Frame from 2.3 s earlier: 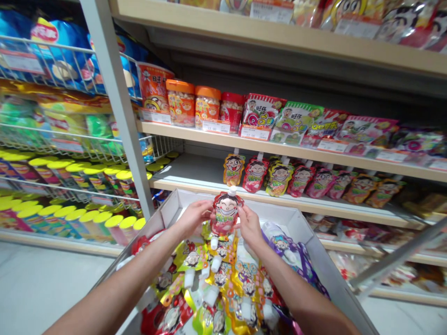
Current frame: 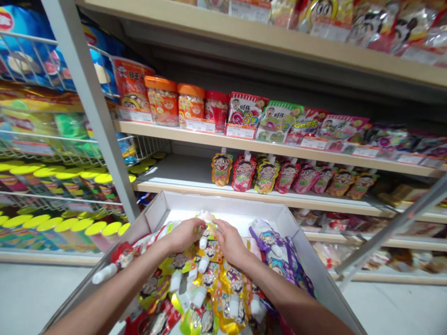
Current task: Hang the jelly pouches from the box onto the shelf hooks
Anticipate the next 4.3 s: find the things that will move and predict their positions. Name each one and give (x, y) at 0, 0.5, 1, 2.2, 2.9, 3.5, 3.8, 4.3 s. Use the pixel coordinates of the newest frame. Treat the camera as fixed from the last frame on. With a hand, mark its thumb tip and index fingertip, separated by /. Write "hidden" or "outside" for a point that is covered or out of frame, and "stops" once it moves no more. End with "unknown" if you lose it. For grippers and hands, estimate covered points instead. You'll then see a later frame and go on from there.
yellow-green jelly pouch: (207, 230) (206, 232) (209, 225) (217, 218) (244, 200) (269, 177) stops
left hand: (197, 233)/(207, 224) (197, 239)/(209, 230) (205, 229)/(212, 228) (215, 210)/(215, 212) (237, 203)/(236, 204) (261, 185)/(260, 182) (265, 184)/(261, 181) (263, 192)/(259, 182)
right hand: (219, 233)/(211, 221) (217, 242)/(208, 230) (220, 231)/(212, 221) (229, 215)/(225, 219) (253, 202)/(250, 205) (276, 181)/(274, 184) (276, 179)/(272, 181) (278, 184)/(277, 179)

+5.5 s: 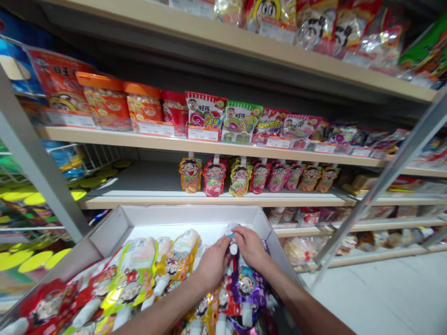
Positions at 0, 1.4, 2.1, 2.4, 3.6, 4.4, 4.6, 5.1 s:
purple jelly pouch: (234, 244) (219, 235) (215, 234) (214, 233) (163, 176) stops
left hand: (229, 255)/(237, 242) (210, 229)/(215, 228) (207, 225)/(210, 229) (206, 228)/(209, 229) (152, 174)/(154, 170) (218, 237)/(225, 229) (229, 252)/(237, 244) (231, 294)/(248, 269)
right hand: (238, 234)/(230, 232) (229, 235)/(224, 235) (228, 233)/(224, 239) (226, 231)/(222, 235) (173, 180)/(172, 180) (244, 237)/(236, 228) (252, 246)/(244, 239) (265, 273)/(247, 257)

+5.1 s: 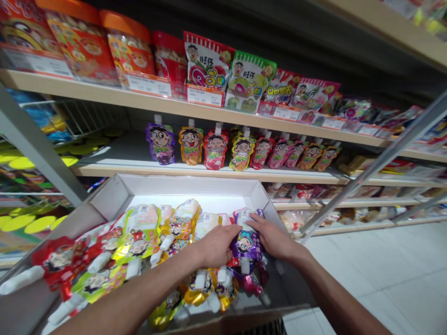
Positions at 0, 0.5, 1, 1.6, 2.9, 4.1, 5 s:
purple jelly pouch: (245, 238) (245, 218) (215, 203) (167, 180) (157, 146) stops
purple jelly pouch: hidden (246, 252) (246, 252) (246, 252) (246, 252) (246, 252) (249, 237)
left hand: (230, 250)/(246, 231) (236, 224)/(245, 214) (212, 180)/(216, 187) (159, 175)/(163, 181) unknown
right hand: (261, 234)/(246, 222) (257, 223)/(244, 213) (229, 191)/(221, 195) (183, 168)/(180, 173) (171, 149)/(171, 147) (244, 232)/(235, 230) (252, 217)/(249, 221)

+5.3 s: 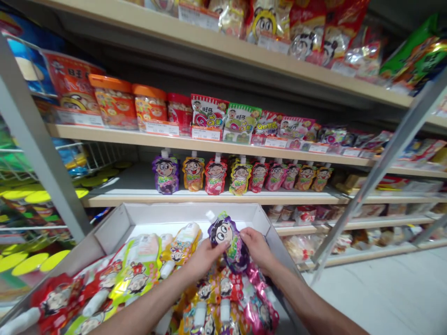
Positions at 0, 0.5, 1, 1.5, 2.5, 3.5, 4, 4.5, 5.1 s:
purple jelly pouch: (230, 243) (207, 239) (211, 235) (210, 244) (198, 241) (168, 205) (161, 182) (166, 175) (166, 176)
left hand: (230, 245)/(234, 242) (207, 221)/(213, 223) (207, 213)/(207, 217) (203, 215)/(203, 226) (192, 208)/(193, 217) (158, 209)/(164, 212) (150, 182)/(154, 186) unknown
right hand: (241, 233)/(239, 238) (216, 225)/(213, 228) (225, 216)/(220, 224) (225, 219)/(217, 221) (210, 234)/(213, 240) (182, 201)/(178, 201) (172, 180)/(168, 181) (179, 181)/(180, 178) (244, 243)/(239, 237)

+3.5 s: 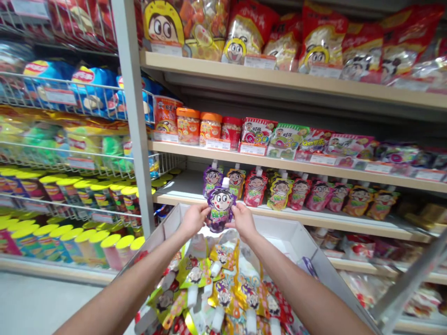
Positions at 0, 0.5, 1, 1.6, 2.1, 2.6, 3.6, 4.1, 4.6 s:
purple jelly pouch: (220, 207) (210, 187) (214, 182) (213, 183) (213, 183) (213, 183) (213, 183) (213, 183) hidden
purple jelly pouch: (309, 270) (309, 270) (309, 270) (309, 270) (309, 270) (304, 261) (246, 228) (241, 217) (210, 192)
left hand: (214, 210)/(216, 214) (203, 187)/(205, 190) unknown
right hand: (232, 206)/(229, 206) (218, 186)/(215, 187) (225, 188)/(224, 186) (289, 259)/(281, 253) (301, 257)/(299, 260) (296, 239)/(293, 239) (259, 238)/(256, 233) (247, 222)/(247, 222) (217, 198)/(219, 199)

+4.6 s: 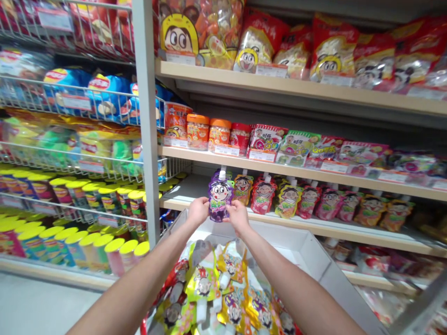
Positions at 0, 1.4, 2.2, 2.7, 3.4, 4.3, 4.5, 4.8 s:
purple jelly pouch: (219, 198) (221, 188) stops
orange jelly pouch: (232, 264) (232, 264) (237, 270) (243, 254) (246, 248) (250, 238) (249, 208) (244, 194)
left hand: (212, 204)/(215, 204) (245, 261)/(246, 249) (234, 271)/(234, 267) (228, 253)/(238, 245) (238, 234)/(241, 235) (237, 236)/(243, 235) (238, 212)/(241, 211) (234, 197)/(235, 195)
right hand: (226, 205)/(228, 205) (254, 261)/(248, 253) (244, 278)/(241, 275) (256, 252)/(250, 251) (258, 246)/(251, 240) (263, 227)/(259, 230) (260, 204)/(257, 207) (254, 192)/(250, 193)

